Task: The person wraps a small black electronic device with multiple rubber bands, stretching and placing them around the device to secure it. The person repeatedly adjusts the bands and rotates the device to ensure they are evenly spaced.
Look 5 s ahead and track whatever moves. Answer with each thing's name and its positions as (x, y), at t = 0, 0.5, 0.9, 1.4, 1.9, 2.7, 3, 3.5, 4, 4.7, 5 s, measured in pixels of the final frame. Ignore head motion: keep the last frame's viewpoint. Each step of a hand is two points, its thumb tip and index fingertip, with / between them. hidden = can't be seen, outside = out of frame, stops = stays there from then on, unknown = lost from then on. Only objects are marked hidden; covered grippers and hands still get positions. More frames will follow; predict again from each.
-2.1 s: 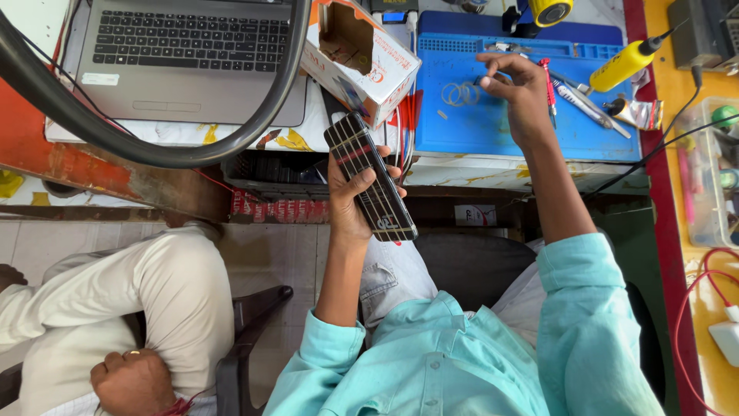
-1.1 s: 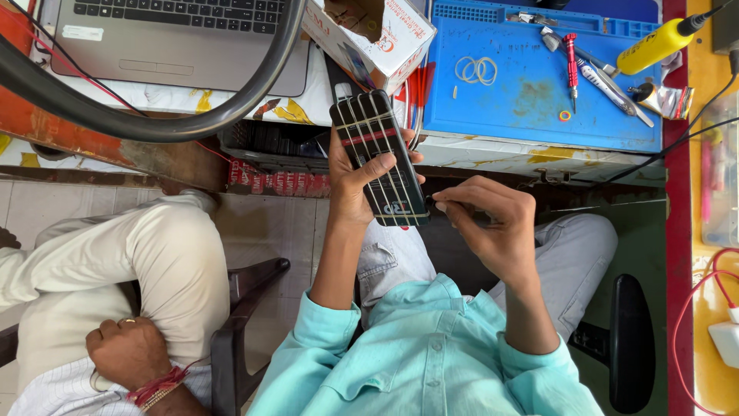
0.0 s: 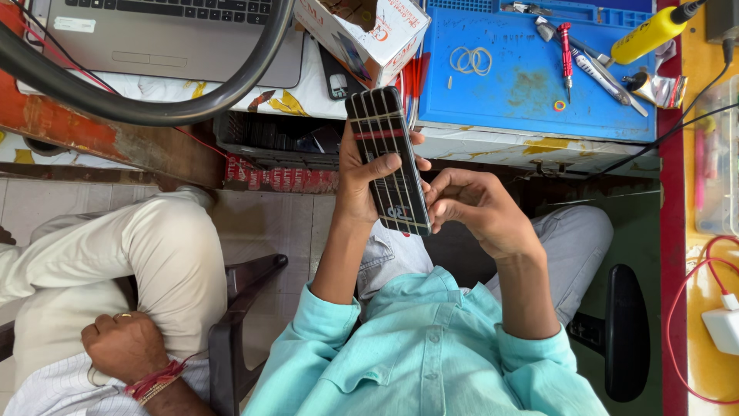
black smartphone with flame-print back: (388, 161) (427, 144) (403, 122) (389, 112) (389, 114) (409, 129) (427, 146) (419, 151) (490, 211) (471, 217) (462, 197)
pale rubber band: (480, 61) (480, 61) (480, 61) (480, 61) (482, 64) (447, 129) (425, 167) (528, 293) (561, 296) (544, 267) (625, 246)
left hand: (401, 156)/(388, 107) (357, 144)/(388, 96) (391, 124)/(407, 93) (377, 116)/(383, 77) (380, 118)/(384, 77) (406, 139)/(409, 94) (439, 163)/(424, 111) (425, 165)/(416, 120) (495, 215)/(504, 178) (469, 222)/(495, 174) (457, 176)/(483, 165)
right hand: (433, 209)/(429, 202) (475, 179)/(472, 168) (481, 127)/(469, 138) (492, 61)/(495, 58) (496, 61)/(498, 59) (486, 129)/(477, 111) (454, 164)/(451, 150) (681, 320)/(636, 334) (525, 230)/(571, 181) (550, 253)/(569, 250) outside

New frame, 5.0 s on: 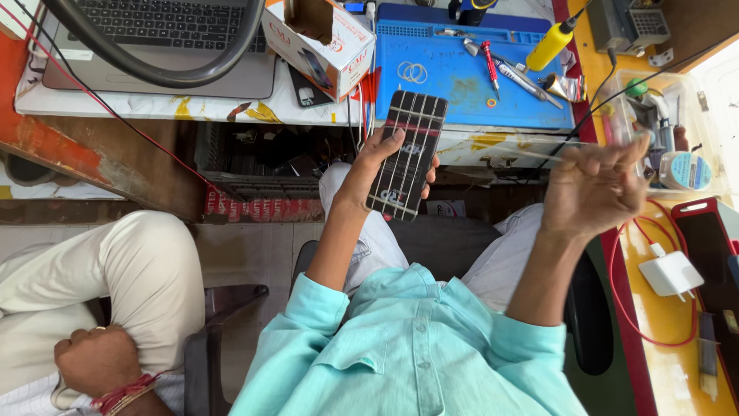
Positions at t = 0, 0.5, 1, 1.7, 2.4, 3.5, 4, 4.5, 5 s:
black smartphone with flame-print back: (406, 155) (410, 159) (462, 230) (447, 226) (448, 205) (429, 213) (429, 184) (432, 190) (433, 194)
pale rubber band: (520, 149) (495, 157) (478, 177) (452, 190) (462, 195) (450, 198) (447, 157) (454, 163) (455, 164)
left hand: (398, 133)/(420, 129) (401, 134)/(426, 122) (461, 223)/(478, 222) (452, 238)/(469, 219) (451, 218)/(469, 205) (442, 217)/(447, 216) (426, 170)/(443, 176) (429, 175)/(448, 178) (431, 179)/(449, 186)
right hand: (633, 168)/(649, 140) (534, 157)/(510, 123) (495, 146)/(447, 131) (444, 186)/(427, 173) (483, 198)/(473, 196) (438, 212)/(446, 191) (477, 175)/(490, 147) (477, 182)/(486, 157) (480, 186)/(489, 163)

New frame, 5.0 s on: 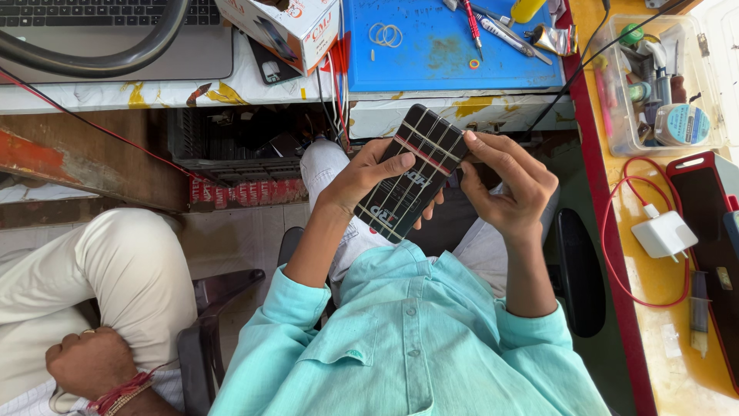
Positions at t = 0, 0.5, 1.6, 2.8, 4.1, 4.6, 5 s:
black smartphone with flame-print back: (412, 173) (415, 159) (427, 164) (321, 101) (321, 100) (375, 137) (386, 159)
pale rubber band: (434, 139) (427, 117) hidden hidden hidden hidden hidden
pale rubber band: (385, 36) (385, 36) (385, 36) (379, 33) (352, 129) (410, 111) (389, 121)
left hand: (408, 157)/(430, 163) (405, 141)/(429, 140) (386, 138)/(390, 102) (311, 100)/(318, 63) (332, 101)/(319, 77) (363, 141)/(382, 110) (394, 163)/(404, 129)
right hand: (464, 160)/(472, 135) (467, 148)/(484, 115) (449, 188)/(435, 172) (395, 28)/(388, 23) (516, 153)/(495, 161) (393, 146)/(416, 79) (396, 157)/(389, 87)

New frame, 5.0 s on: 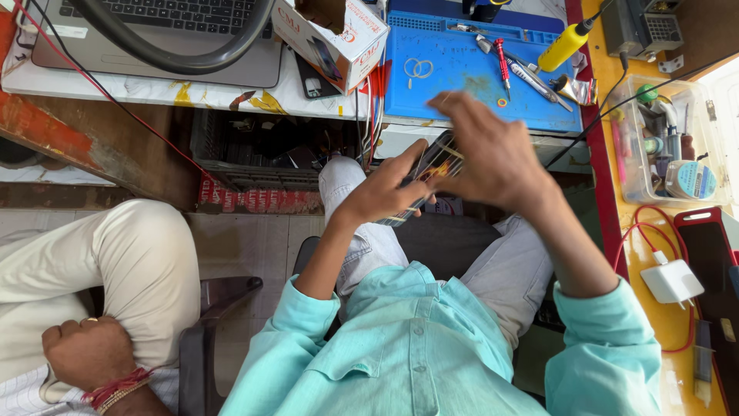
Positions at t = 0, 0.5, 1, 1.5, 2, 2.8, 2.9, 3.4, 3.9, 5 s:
black smartphone with flame-print back: (420, 179) (379, 143) (398, 151) (465, 225) (441, 222) (474, 222) (453, 195) (423, 156) (416, 199) (379, 126)
pale rubber band: (445, 144) (479, 132) (497, 139) (476, 169) (480, 192) (473, 180) (473, 170) (439, 121) hidden hidden
pale rubber band: (412, 67) (412, 67) (412, 67) (412, 67) (412, 67) (412, 67) (412, 67) (412, 67) (412, 67) (396, 116)
left hand: (429, 184)/(440, 154) (369, 122)/(396, 117) (390, 132)/(415, 122) (463, 223)/(478, 225) (458, 217)/(463, 218) (473, 236)/(490, 212) (448, 209)/(468, 185) (423, 157)/(440, 144) (438, 200)/(434, 206) (390, 140)/(370, 103)
right hand: (434, 179)/(437, 114) (615, 145)/(621, 123) (501, 131)/(493, 94) (461, 136)/(432, 115) (458, 204)/(433, 171) (476, 165)/(442, 156) (509, 177)/(498, 172) (504, 131)/(508, 81) (436, 196)/(442, 180) (407, 116)/(404, 111)

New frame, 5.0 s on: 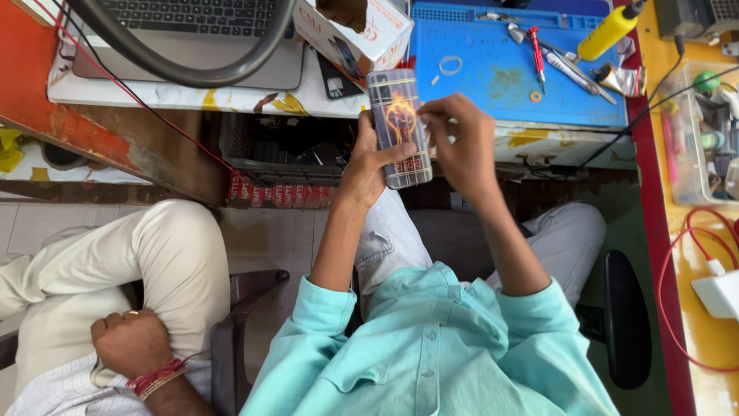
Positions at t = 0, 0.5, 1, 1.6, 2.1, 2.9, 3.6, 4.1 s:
black smartphone with flame-print back: (400, 128) (403, 132) (446, 161) (457, 184) (384, 133) (417, 146) (447, 179) (445, 200)
pale rubber band: (418, 117) (477, 189) (491, 164) (465, 160) (493, 170) (525, 152) (495, 163) (473, 181)
left hand: (411, 144)/(391, 104) (414, 140)/(398, 108) (440, 152)/(440, 125) (462, 199)/(468, 156) (374, 120)/(404, 121) (398, 140)/(430, 139) (424, 171)/(461, 191) (456, 196)/(468, 207)
right hand: (430, 117)/(427, 112) (507, 202)/(501, 216) (464, 172)/(481, 118) (461, 206)/(440, 140) (663, 184)/(594, 230) (555, 144)/(543, 90) (496, 151)/(468, 104) (461, 201)/(459, 129)

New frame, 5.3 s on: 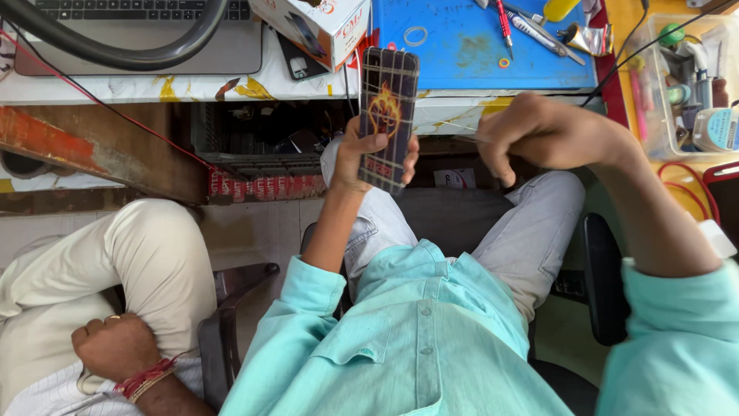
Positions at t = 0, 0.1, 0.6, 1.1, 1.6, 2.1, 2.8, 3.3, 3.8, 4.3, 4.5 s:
black smartphone with flame-print back: (388, 120) (382, 115) (384, 119) (401, 191) (393, 133) (407, 146) (415, 149) (422, 151) (424, 150) (414, 140) (376, 112)
pale rubber band: (462, 113) (470, 112) (455, 105) (419, 185) (400, 134) (413, 151) (419, 153) (425, 156) (427, 155) (415, 141) (376, 108)
left hand: (383, 133)/(404, 123) (381, 131)/(401, 121) (363, 125)/(395, 126) (426, 196)/(414, 200) (346, 111)/(416, 129) (365, 118)/(432, 144) (375, 120)/(438, 147) (384, 123)/(442, 156) (385, 123)/(445, 154) (369, 115)/(439, 134) (332, 101)/(398, 85)
right hand: (507, 162)/(504, 178) (501, 138)/(491, 153) (432, 133)/(433, 49) (417, 201)/(429, 172) (458, 152)/(449, 143) (459, 160)/(448, 163) (450, 162)/(454, 158) (457, 162)/(465, 160) (459, 161)/(467, 158) (463, 154)/(467, 150) (476, 136)/(476, 131)

